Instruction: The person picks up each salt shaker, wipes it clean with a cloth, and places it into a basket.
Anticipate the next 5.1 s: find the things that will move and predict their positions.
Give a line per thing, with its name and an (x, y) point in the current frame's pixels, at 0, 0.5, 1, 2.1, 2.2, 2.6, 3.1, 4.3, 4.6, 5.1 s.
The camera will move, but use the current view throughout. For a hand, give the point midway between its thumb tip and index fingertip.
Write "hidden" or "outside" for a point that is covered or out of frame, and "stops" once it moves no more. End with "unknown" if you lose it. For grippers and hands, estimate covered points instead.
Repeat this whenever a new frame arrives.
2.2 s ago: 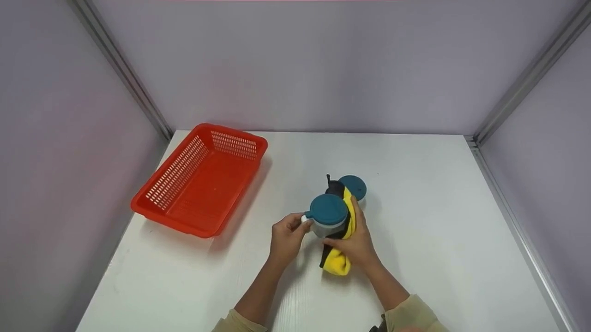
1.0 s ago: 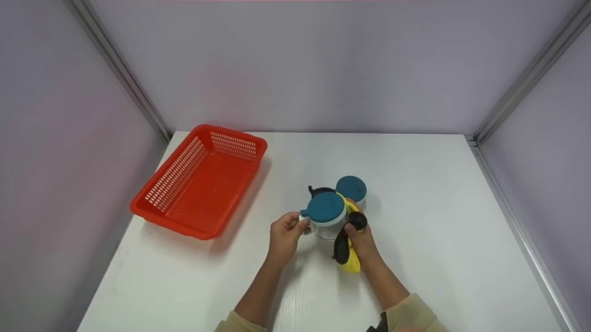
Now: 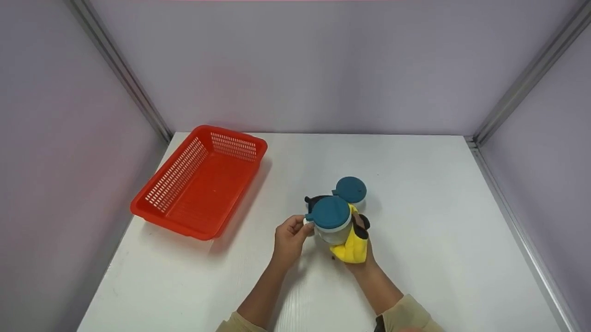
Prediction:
salt shaker with teal lid: (331, 219) (330, 213) (324, 205) (319, 202) (319, 202) (315, 200) (304, 199) (245, 184) (233, 184) (205, 184)
yellow and black cloth: (354, 241) (346, 243) (328, 243) (325, 245) (325, 245) (330, 241) (343, 230) (379, 236) (382, 236) (390, 235)
left hand: (312, 222) (311, 218) (309, 217) (303, 213) (302, 214) (298, 212) (287, 209) (226, 196) (212, 194) (183, 194)
right hand: (346, 211) (342, 209) (332, 216) (327, 221) (327, 222) (334, 220) (347, 216) (381, 224) (385, 225) (393, 225)

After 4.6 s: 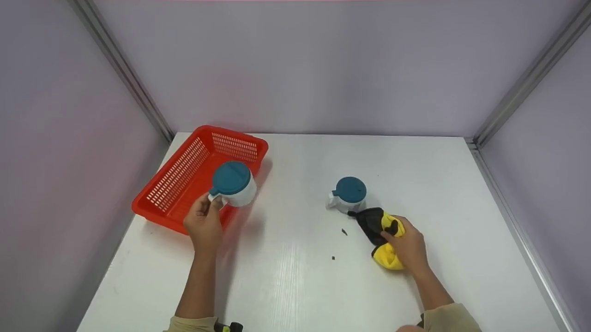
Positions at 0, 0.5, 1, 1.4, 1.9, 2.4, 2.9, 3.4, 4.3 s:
salt shaker with teal lid: (234, 184) (206, 184) (192, 185) (195, 186) (207, 188) (213, 193) (216, 194) stops
yellow and black cloth: (382, 236) (390, 236) (396, 236) (396, 235) (396, 235) (396, 235) (396, 235) (396, 235) (390, 234)
left hand: (213, 193) (184, 193) (170, 193) (174, 191) (189, 188) (198, 191) (201, 192) (209, 210) (211, 209)
right hand: (385, 225) (393, 226) (403, 225) (402, 226) (402, 225) (402, 225) (402, 225) (402, 225) (392, 224)

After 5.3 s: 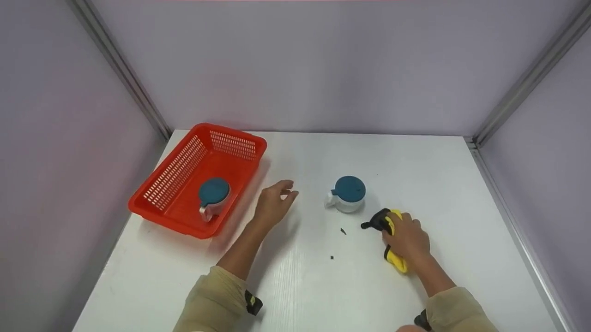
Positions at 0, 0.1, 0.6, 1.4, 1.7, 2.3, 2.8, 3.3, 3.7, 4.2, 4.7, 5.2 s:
salt shaker with teal lid: (349, 194) (349, 194) (349, 194) (350, 194) (351, 194) (352, 194) (351, 195) (347, 195) (344, 194) (336, 192) (335, 192) (340, 202)
yellow and black cloth: (389, 232) (389, 233) (389, 233) (390, 233) (390, 233) (390, 233) (389, 233) (390, 233) (390, 233) (390, 235) (377, 233) (363, 223)
left hand: (294, 188) (304, 187) (329, 187) (336, 194) (336, 195) (338, 196) (337, 197) (333, 195) (329, 194) (320, 193) (317, 195) (322, 203)
right hand: (385, 223) (387, 223) (386, 224) (386, 224) (386, 224) (386, 224) (386, 224) (387, 224) (386, 224) (388, 224) (375, 220) (365, 204)

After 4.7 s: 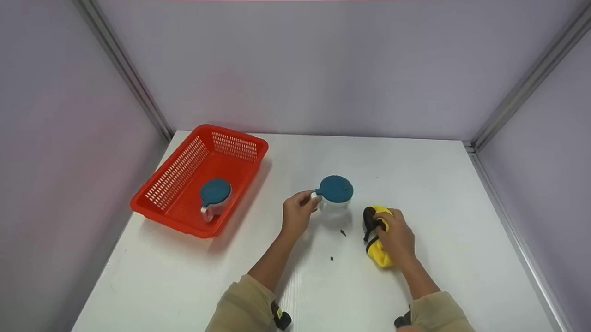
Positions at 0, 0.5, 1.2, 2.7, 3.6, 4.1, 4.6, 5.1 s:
salt shaker with teal lid: (335, 194) (340, 203) (339, 202) (341, 204) (332, 194) (333, 197) (334, 207) (334, 208)
yellow and black cloth: (377, 235) (363, 224) (356, 225) (349, 229) (342, 218) (345, 219) (353, 224) (353, 225)
left hand: (318, 196) (322, 205) (320, 207) (322, 209) (315, 203) stops
right hand: (375, 222) (364, 206) (369, 199) (367, 199) (344, 212) (348, 209) stops

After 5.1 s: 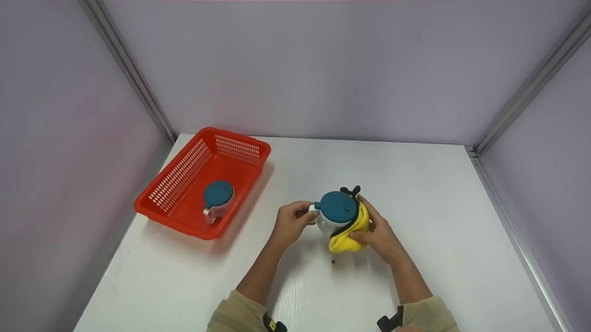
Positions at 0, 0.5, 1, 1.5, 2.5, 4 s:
salt shaker with teal lid: (336, 211) (336, 208) (336, 201) (335, 197) (333, 199) (335, 205)
yellow and black cloth: (355, 228) (354, 224) (349, 219) (347, 217) (346, 217) (353, 222)

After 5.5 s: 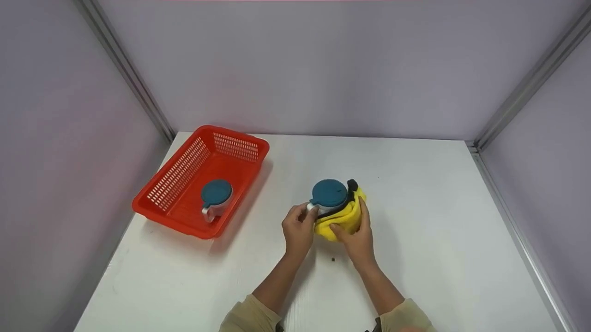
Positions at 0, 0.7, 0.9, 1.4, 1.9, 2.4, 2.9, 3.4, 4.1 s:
salt shaker with teal lid: (329, 196) (332, 199) (332, 200) (336, 206) (337, 208) (334, 205) (332, 199) (333, 196) (332, 200)
yellow and black cloth: (344, 216) (346, 219) (349, 220) (353, 223) (355, 224) (353, 221) (348, 218) (344, 216) (349, 218)

